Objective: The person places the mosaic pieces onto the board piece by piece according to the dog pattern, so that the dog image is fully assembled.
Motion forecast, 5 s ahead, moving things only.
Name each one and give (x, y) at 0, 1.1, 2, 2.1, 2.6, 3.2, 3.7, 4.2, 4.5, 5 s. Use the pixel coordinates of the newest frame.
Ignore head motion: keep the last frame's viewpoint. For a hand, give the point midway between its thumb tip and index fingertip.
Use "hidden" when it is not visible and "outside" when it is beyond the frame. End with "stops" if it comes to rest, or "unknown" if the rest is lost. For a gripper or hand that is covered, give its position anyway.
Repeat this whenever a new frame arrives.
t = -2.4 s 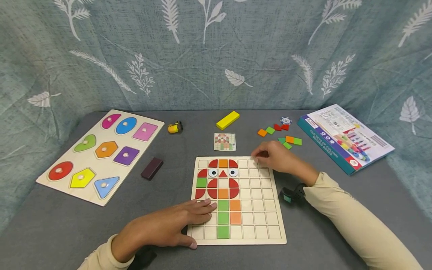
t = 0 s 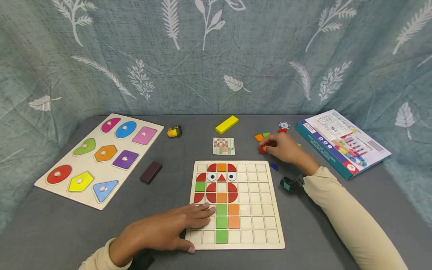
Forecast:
red quarter-circle tile: (262, 150) (242, 177) stops
green square tile: (285, 152) (285, 152) (285, 152) (285, 152) (284, 152) (278, 153) (268, 159) (247, 177) (243, 186) (243, 186)
right hand: (253, 146) (231, 173) (262, 153) (266, 151) (276, 149) (268, 152) (257, 156) (238, 173) (233, 182) (234, 180)

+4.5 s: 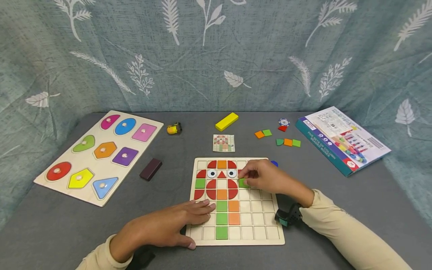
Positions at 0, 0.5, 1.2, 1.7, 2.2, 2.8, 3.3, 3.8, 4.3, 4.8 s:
red quarter-circle tile: (283, 128) (283, 128) (283, 128) (281, 128) (279, 132) (278, 135) (280, 130) (268, 146) (256, 171) (247, 192)
right hand: (233, 179) (234, 177) (270, 134) (270, 131) (271, 130) (267, 133) (269, 127) (257, 146) (245, 168) (238, 186)

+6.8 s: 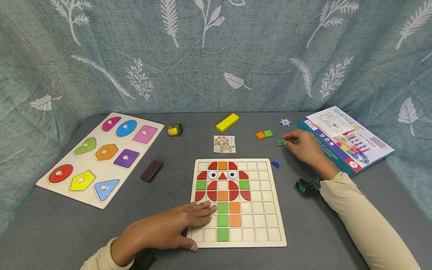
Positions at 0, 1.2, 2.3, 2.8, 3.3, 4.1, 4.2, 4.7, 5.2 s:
orange square tile: (288, 143) (286, 144) (253, 179) (246, 205) (246, 208) stops
right hand: (274, 141) (274, 143) (244, 174) (235, 197) (234, 197) (250, 139) (251, 135) (249, 133) (248, 137)

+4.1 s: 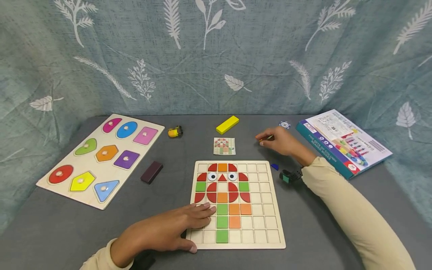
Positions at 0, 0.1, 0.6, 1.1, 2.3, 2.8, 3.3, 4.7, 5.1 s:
orange square tile: (259, 140) (259, 140) (259, 138) (258, 140) (247, 177) (247, 201) (248, 217) (247, 221) (247, 221)
right hand: (249, 141) (251, 137) (249, 135) (248, 139) (237, 171) (235, 195) (234, 210) (247, 173) (255, 156)

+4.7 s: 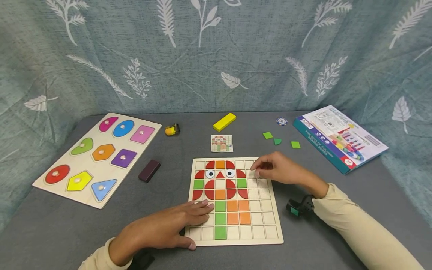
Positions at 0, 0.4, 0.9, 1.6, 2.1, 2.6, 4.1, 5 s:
teal quarter-circle tile: (277, 141) (277, 141) (277, 141) (275, 142) (273, 142) (268, 147) (255, 206) (255, 207)
right hand: (245, 171) (252, 154) (263, 141) (261, 143) (261, 142) (258, 145) (244, 200) (245, 177)

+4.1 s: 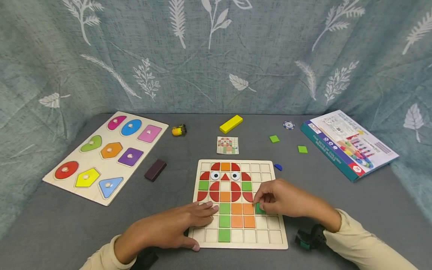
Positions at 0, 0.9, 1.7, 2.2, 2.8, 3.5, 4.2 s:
green square tile: (274, 139) (274, 139) (274, 139) (273, 139) (273, 143) (279, 146) (278, 155)
right hand: (249, 202) (250, 179) (262, 144) (263, 138) (261, 142) (266, 146) (268, 152)

